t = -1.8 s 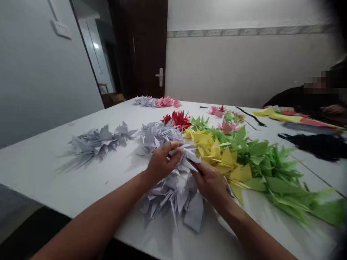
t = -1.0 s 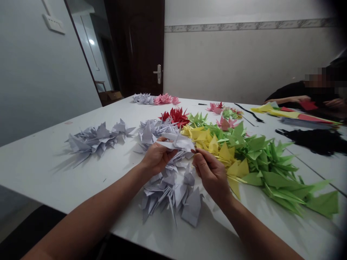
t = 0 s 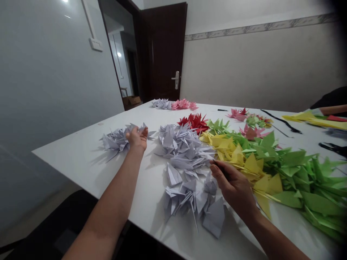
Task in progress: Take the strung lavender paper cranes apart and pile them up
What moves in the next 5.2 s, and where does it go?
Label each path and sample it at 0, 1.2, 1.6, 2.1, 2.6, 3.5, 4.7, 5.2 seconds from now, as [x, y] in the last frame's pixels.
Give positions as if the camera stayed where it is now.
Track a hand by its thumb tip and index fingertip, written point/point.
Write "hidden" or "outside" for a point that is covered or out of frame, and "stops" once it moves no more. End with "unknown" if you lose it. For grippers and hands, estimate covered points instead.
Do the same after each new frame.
black thread snips: [219, 168] [218, 168] [226, 163] [220, 169] [220, 168] [220, 170] [218, 173] [209, 179]
lavender paper crane: hidden [204, 149] [206, 152] [206, 157] [213, 159] hidden hidden hidden
string of lavender paper cranes: [190, 184] [190, 184] [190, 184] [190, 184] [190, 184] [190, 184] [190, 184] [195, 198]
left hand: [144, 124]/[140, 125] [205, 154]/[200, 151] [197, 154]/[199, 152] [200, 160]/[204, 160] [201, 162]/[208, 169] unknown
right hand: [211, 167]/[208, 163] [212, 166]/[206, 166] [219, 161]/[215, 160] [212, 165]/[207, 164] [212, 165]/[208, 166] [211, 166]/[209, 162] [208, 169]/[206, 165] [196, 178]/[197, 161]

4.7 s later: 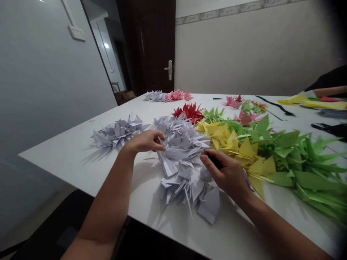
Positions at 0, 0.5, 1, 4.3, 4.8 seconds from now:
black thread snips: [213, 160] [204, 167] [215, 161] [211, 158] [212, 158]
string of lavender paper cranes: [185, 177] [190, 186] [191, 177] stops
left hand: [166, 149]/[166, 143] [195, 145]/[192, 142] [158, 160]/[161, 151] unknown
right hand: [202, 157]/[201, 154] [191, 167]/[191, 150] [202, 158]/[205, 152] [204, 154]/[201, 151] [205, 155]/[202, 151]

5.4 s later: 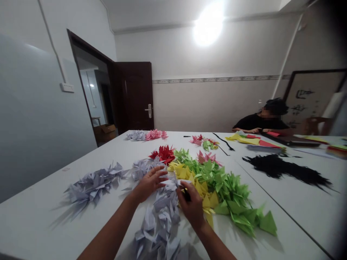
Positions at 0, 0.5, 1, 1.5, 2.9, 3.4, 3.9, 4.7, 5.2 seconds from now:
black thread snips: [185, 194] [181, 191] [184, 190] [175, 193] [180, 194] [178, 195] [179, 195] [180, 195] [173, 185]
lavender paper crane: [170, 182] [166, 177] [168, 182] [171, 185] [120, 164] [116, 172] hidden hidden hidden
lavender paper crane: hidden hidden hidden hidden hidden hidden hidden [154, 177] [165, 180]
left hand: [161, 170]/[163, 167] [164, 178]/[161, 171] [165, 184]/[161, 174] [168, 188]/[166, 178] [123, 165]/[122, 166] [132, 192]/[133, 182] [133, 193]/[136, 187] [154, 184]/[151, 178] [161, 182]/[159, 181]
right hand: [179, 191]/[179, 184] [176, 188]/[176, 182] [180, 189]/[180, 181] [176, 193]/[171, 185] [176, 194]/[174, 186] [173, 194]/[172, 186] outside/[154, 256] [176, 198]/[175, 189] [169, 185]/[167, 182]

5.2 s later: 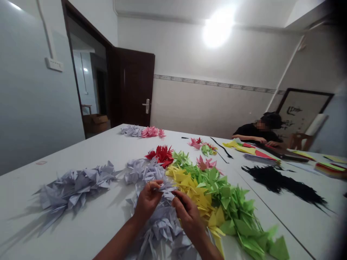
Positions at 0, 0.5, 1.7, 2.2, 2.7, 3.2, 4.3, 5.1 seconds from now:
black thread snips: [178, 197] [182, 201] [177, 208] [177, 212] [176, 212] [176, 214] [176, 216] [178, 214]
lavender paper crane: [166, 188] [169, 196] [171, 197] [166, 193] [170, 193] [170, 193] [171, 195] [124, 165]
left hand: [163, 192]/[159, 190] [163, 198]/[164, 195] [166, 201]/[168, 201] [165, 193]/[160, 195] [169, 198]/[164, 197] [169, 198]/[165, 197] [169, 200]/[166, 198] [122, 167]/[122, 168]
right hand: [175, 198]/[171, 192] [179, 204]/[176, 197] [176, 207]/[170, 200] [171, 211]/[167, 204] [172, 212]/[169, 212] [170, 215]/[168, 213] [170, 217]/[169, 216] [172, 213]/[170, 205]

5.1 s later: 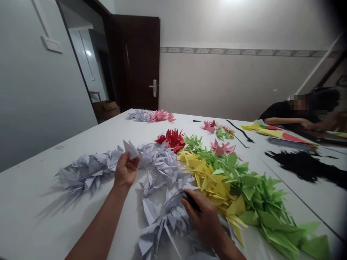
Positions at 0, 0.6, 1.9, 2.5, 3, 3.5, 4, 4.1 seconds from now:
black thread snips: [191, 201] [192, 203] [192, 205] [190, 205] [200, 204] [194, 202] [215, 203] [213, 202]
lavender paper crane: [131, 150] [115, 154] hidden hidden hidden hidden hidden hidden
lavender paper crane: hidden hidden hidden hidden [182, 182] [184, 189] [192, 182] [190, 180]
string of lavender paper cranes: [167, 213] [167, 213] [167, 213] [166, 212] [177, 220] [182, 223] [182, 228] [180, 227]
left hand: [129, 152]/[129, 153] [96, 157]/[110, 150] [156, 163]/[155, 161] [170, 176]/[172, 175] [177, 188]/[180, 187] [180, 191]/[185, 189] [171, 179]/[173, 176] [172, 181]/[174, 176]
right hand: [184, 200]/[182, 191] [185, 202]/[183, 194] [184, 202]/[182, 194] [183, 204]/[180, 195] [188, 197]/[189, 185] [186, 197]/[183, 197] [204, 193]/[200, 194] [203, 193]/[199, 193]

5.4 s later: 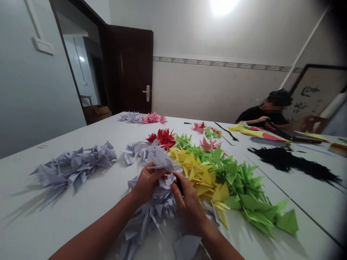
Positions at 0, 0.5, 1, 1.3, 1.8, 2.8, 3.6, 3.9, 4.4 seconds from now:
black thread snips: [178, 185] [180, 186] [185, 183] [179, 188] [180, 189] [185, 182] [217, 172] [217, 171] [195, 178]
lavender paper crane: [161, 160] [165, 170] [165, 172] [170, 178] [173, 179] [94, 147] [95, 155] stops
string of lavender paper cranes: [157, 206] [152, 211] [156, 208] [157, 212] [155, 209] [154, 202] stops
string of yellow paper cranes: [198, 177] [198, 177] [198, 177] [198, 177] [198, 177] [198, 177] [198, 177] [196, 176] [187, 178]
left hand: [167, 170]/[165, 170] [172, 178]/[169, 173] [162, 171]/[162, 164] [162, 175]/[168, 173] [164, 176]/[169, 175] [93, 145]/[94, 150] [148, 162]/[150, 158] [161, 173]/[166, 169] [174, 191]/[179, 186]
right hand: [172, 185]/[171, 171] [173, 184]/[170, 182] [179, 182]/[175, 173] [173, 188]/[168, 186] [174, 184]/[170, 186] [178, 181]/[177, 175] [208, 169]/[209, 173] [207, 166]/[207, 167] [186, 178]/[186, 179]

